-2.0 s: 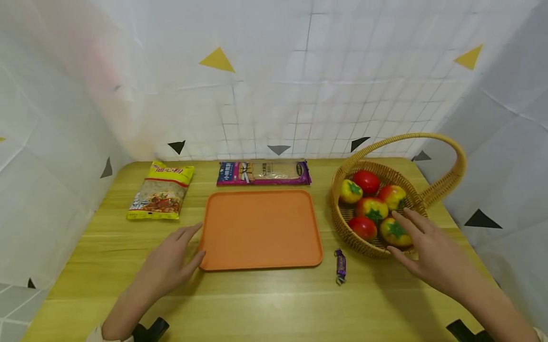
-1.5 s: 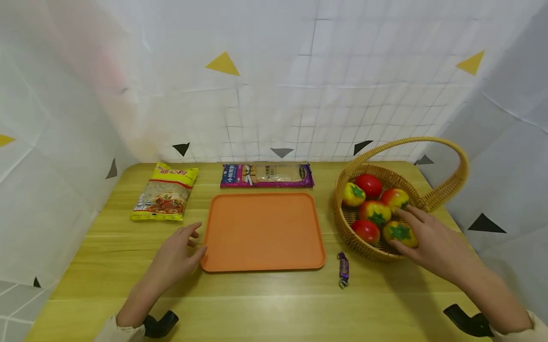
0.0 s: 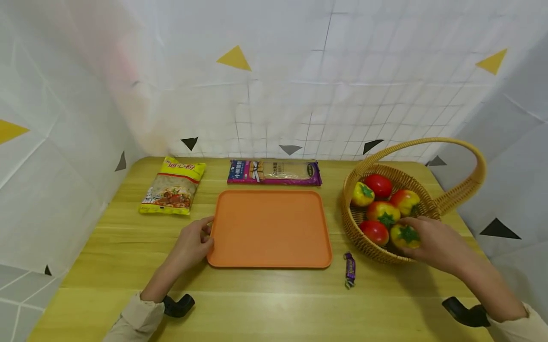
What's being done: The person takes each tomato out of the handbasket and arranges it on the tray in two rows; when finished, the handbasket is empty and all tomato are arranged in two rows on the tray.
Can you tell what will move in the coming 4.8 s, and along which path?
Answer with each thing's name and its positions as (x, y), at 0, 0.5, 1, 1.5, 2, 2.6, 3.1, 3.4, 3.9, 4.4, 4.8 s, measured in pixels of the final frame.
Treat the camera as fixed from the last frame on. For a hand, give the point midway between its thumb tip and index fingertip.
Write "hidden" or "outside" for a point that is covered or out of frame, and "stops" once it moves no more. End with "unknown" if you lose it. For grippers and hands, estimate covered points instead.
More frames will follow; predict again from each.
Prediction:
yellow-red tomato with green stem: (405, 236) (409, 232) (402, 227) (374, 221) (347, 216) (324, 212) (307, 211) (297, 209) (285, 206) (271, 202) (261, 202)
right hand: (404, 238) (406, 231) (399, 226) (374, 220) (347, 216) (323, 213) (307, 213) (297, 211) (285, 206) (273, 203) (262, 203)

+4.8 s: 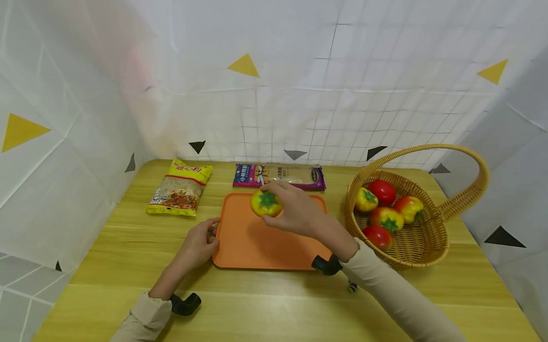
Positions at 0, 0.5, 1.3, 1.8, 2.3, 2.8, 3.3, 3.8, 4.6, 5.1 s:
yellow-red tomato with green stem: (266, 203) (254, 204) (243, 200) stops
right hand: (267, 205) (255, 206) (244, 201) (242, 201) (243, 200) (246, 202) (269, 202) (280, 207) (304, 216) (333, 208)

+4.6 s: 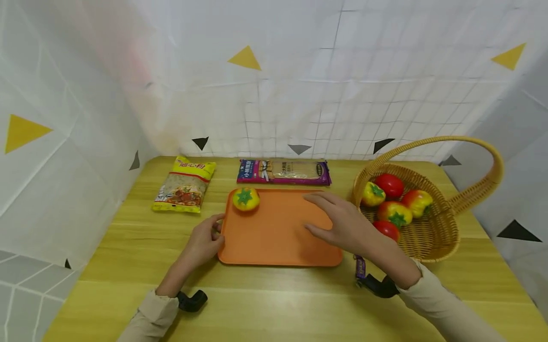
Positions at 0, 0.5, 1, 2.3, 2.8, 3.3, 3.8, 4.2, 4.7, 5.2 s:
yellow-red tomato with green stem: (395, 214) (395, 214) (395, 214) (395, 214) (393, 212) (395, 213) (403, 208) (403, 205) (394, 205) (377, 207)
right hand: (309, 213) (339, 205) (357, 206) (401, 214) (399, 217) (398, 215) (405, 212) (404, 209) (394, 207) (373, 210)

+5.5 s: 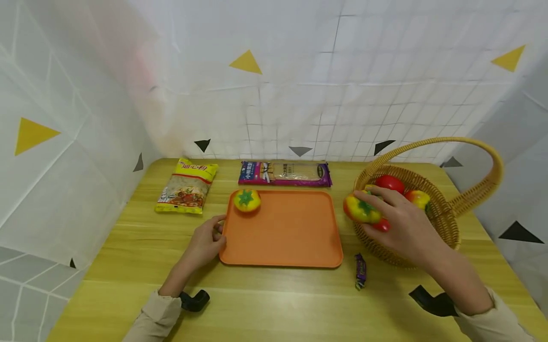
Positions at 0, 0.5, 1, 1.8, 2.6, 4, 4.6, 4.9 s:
yellow-red tomato with green stem: (362, 209) (342, 206) (329, 204) (307, 200) (292, 197) (285, 203) stops
right hand: (364, 211) (345, 208) (333, 207) (310, 202) (295, 197) (293, 199) (305, 206) (315, 208)

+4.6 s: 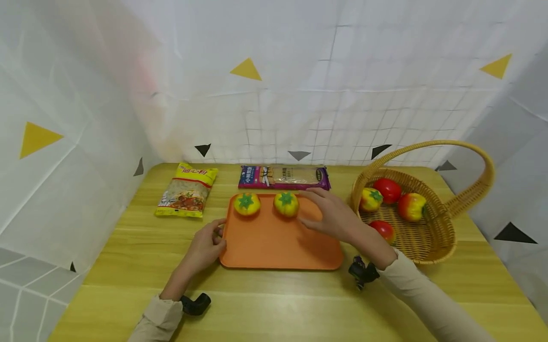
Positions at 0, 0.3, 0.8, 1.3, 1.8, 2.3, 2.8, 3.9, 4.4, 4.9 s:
right hand: (304, 208) (315, 210) (331, 213) (355, 213) (378, 210) (387, 204) (382, 199) (371, 195) (366, 199) (367, 201)

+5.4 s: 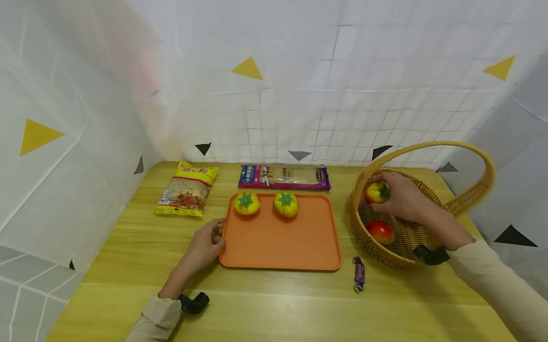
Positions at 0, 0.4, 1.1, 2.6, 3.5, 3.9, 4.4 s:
yellow-red tomato with green stem: (378, 193) (385, 192) (385, 202) (339, 209) (321, 202) stops
right hand: (378, 194) (383, 193) (387, 204) (341, 211) (322, 201) stops

